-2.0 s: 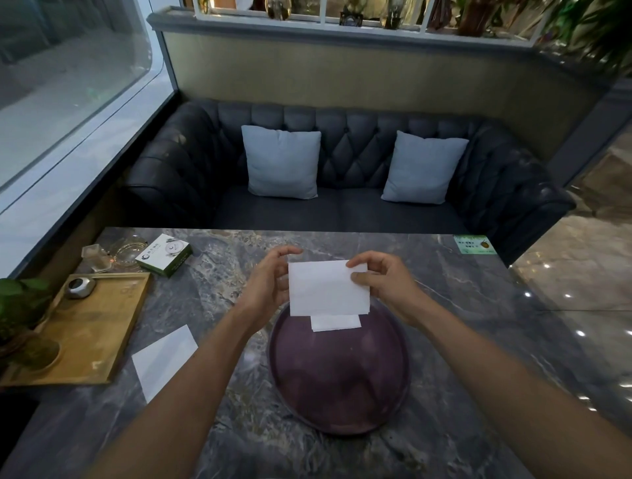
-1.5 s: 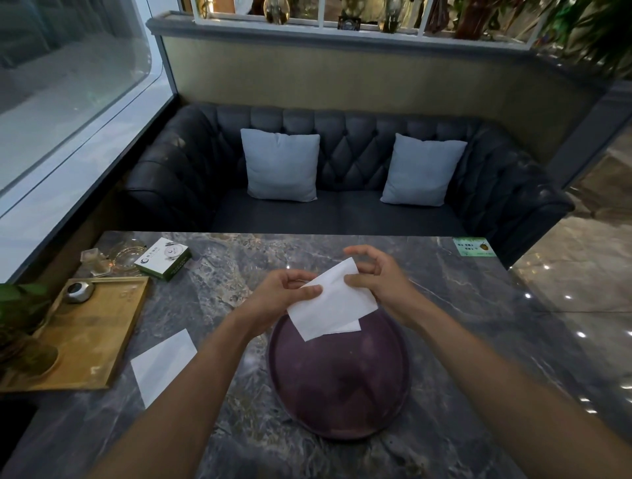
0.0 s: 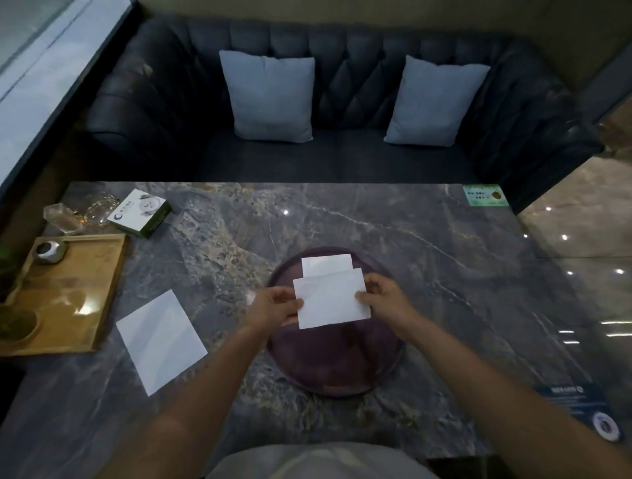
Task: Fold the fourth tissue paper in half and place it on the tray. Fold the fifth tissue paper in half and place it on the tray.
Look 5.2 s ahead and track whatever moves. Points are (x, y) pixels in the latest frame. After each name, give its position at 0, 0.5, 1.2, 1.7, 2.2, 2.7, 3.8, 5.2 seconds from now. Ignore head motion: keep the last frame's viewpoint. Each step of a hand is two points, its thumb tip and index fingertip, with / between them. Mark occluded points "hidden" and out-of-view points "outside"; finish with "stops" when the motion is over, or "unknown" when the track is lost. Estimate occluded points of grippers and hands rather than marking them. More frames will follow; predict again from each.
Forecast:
white tissue paper: (332, 298) (331, 312) (334, 317) (335, 321) (335, 318) (334, 318) (332, 313) (334, 310)
left hand: (302, 304)/(300, 301) (304, 310)/(301, 306) (309, 314)/(305, 308) (310, 315)/(306, 310) (312, 311)/(308, 307) (312, 311)/(304, 305) (301, 308)/(295, 297) (126, 354)/(117, 352)
right hand: (359, 298)/(354, 290) (359, 306)/(357, 300) (358, 309)/(358, 304) (359, 310)/(359, 305) (360, 305)/(360, 301) (360, 309)/(364, 297) (346, 308)/(343, 288) (177, 323)/(186, 312)

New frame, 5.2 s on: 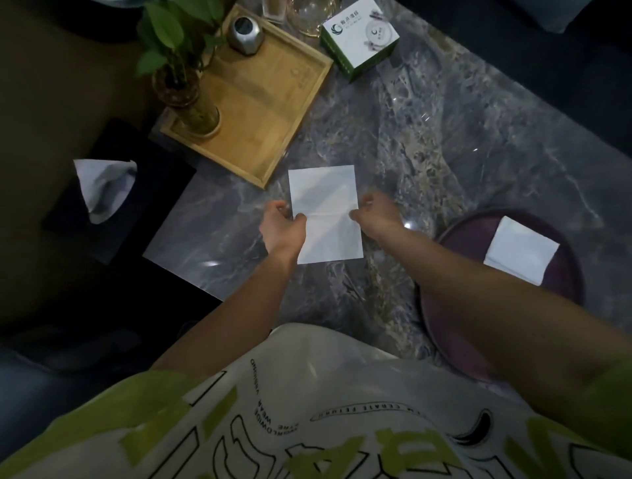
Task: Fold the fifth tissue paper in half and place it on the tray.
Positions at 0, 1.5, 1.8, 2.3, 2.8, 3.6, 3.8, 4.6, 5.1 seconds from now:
white tissue paper: (326, 214) (469, 243) (561, 272) outside outside outside outside outside outside
left hand: (298, 216)/(286, 205) (439, 219)/(429, 221) (547, 252)/(538, 241) outside outside outside outside outside outside
right hand: (352, 212)/(360, 203) (508, 242)/(509, 246) (616, 269)/(623, 278) outside outside outside outside outside outside

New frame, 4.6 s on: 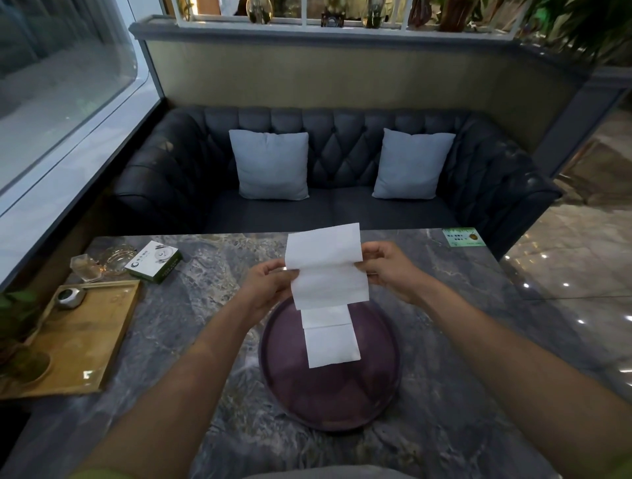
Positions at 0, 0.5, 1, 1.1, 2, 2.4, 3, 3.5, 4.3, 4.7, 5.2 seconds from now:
white tissue paper: (327, 267) (326, 263) (325, 273) (323, 278) (327, 284) (323, 287) (319, 292) (292, 311) (333, 356) (336, 374) (340, 384)
left hand: (297, 274)/(299, 267) (293, 267)/(297, 261) (289, 271)/(299, 267) (288, 271)/(299, 270) (302, 270)/(300, 260) (302, 270)/(301, 261) (299, 298)/(296, 286) (278, 309)/(279, 304) (310, 356)/(311, 351) (312, 373)/(311, 370) (318, 381)/(313, 378)
right hand: (354, 267)/(342, 257) (355, 259)/(343, 254) (356, 258)/(345, 262) (358, 260)/(346, 265) (354, 256)/(345, 252) (340, 285)/(342, 271) (335, 288)/(332, 280) (310, 316)/(308, 304) (350, 344)/(349, 344) (357, 368)/(356, 365) (364, 379)/(363, 372)

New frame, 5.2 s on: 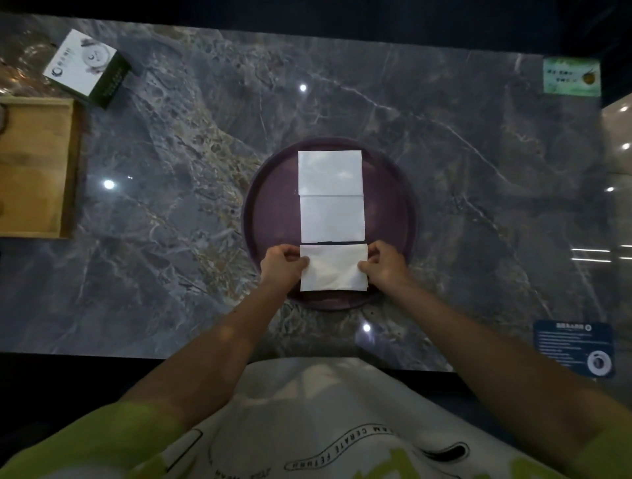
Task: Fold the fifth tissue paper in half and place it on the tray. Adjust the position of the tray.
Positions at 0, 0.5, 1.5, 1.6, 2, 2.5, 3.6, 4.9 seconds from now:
white tissue paper: (332, 219) (332, 219) (332, 219) (332, 219) (332, 219) (332, 219) (274, 215) (159, 183)
white tissue paper: (334, 268) (336, 267) (335, 265) (335, 265) (335, 266) (335, 266) (275, 263) (150, 230)
round purple tray: (329, 223) (329, 223) (329, 223) (329, 223) (329, 223) (329, 223) (278, 220) (174, 188)
left hand: (309, 260)/(304, 257) (308, 263)/(304, 259) (304, 259)/(301, 254) (303, 258)/(301, 254) (303, 258)/(300, 254) (286, 251)/(281, 249) (202, 285)/(200, 269) (95, 256)/(90, 245)
right hand: (363, 264)/(364, 257) (365, 259)/(368, 253) (363, 261)/(369, 253) (364, 262)/(369, 253) (368, 261)/(372, 252) (396, 258)/(403, 246) (348, 254)/(353, 244) (234, 220)/(237, 218)

